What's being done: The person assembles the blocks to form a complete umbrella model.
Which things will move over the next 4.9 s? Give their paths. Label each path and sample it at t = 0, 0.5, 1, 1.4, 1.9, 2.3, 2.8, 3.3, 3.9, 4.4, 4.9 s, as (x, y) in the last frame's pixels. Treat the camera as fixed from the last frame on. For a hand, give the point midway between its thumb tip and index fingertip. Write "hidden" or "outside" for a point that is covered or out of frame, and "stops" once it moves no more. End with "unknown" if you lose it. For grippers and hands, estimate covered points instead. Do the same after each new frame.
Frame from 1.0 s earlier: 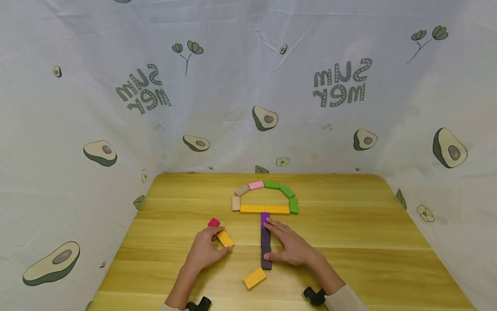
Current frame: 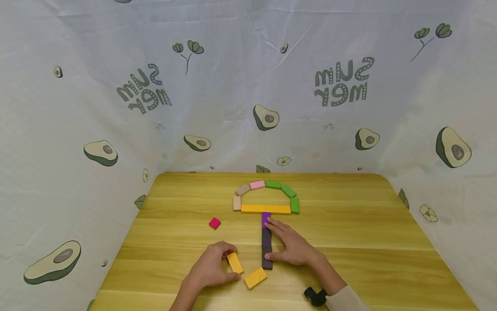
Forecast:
small red cube: (215, 223) (215, 223) (215, 223) (215, 223) (215, 223) (215, 223) (215, 223) (215, 223) (213, 226) (214, 227) (223, 237)
left hand: (248, 266) (248, 269) (249, 271) (249, 272) (250, 274) (250, 274) (247, 260) (228, 229) (224, 226) (224, 230) (233, 239)

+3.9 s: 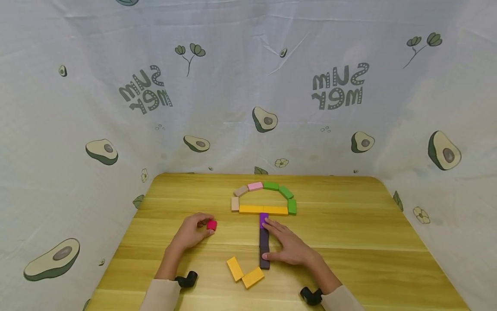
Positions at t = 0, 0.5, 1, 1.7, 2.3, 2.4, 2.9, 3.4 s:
small red cube: (211, 225) (213, 227) (222, 236) (229, 248) (230, 250) (230, 251) (230, 251) hidden
left hand: (222, 226) (222, 230) (231, 239) (240, 250) stops

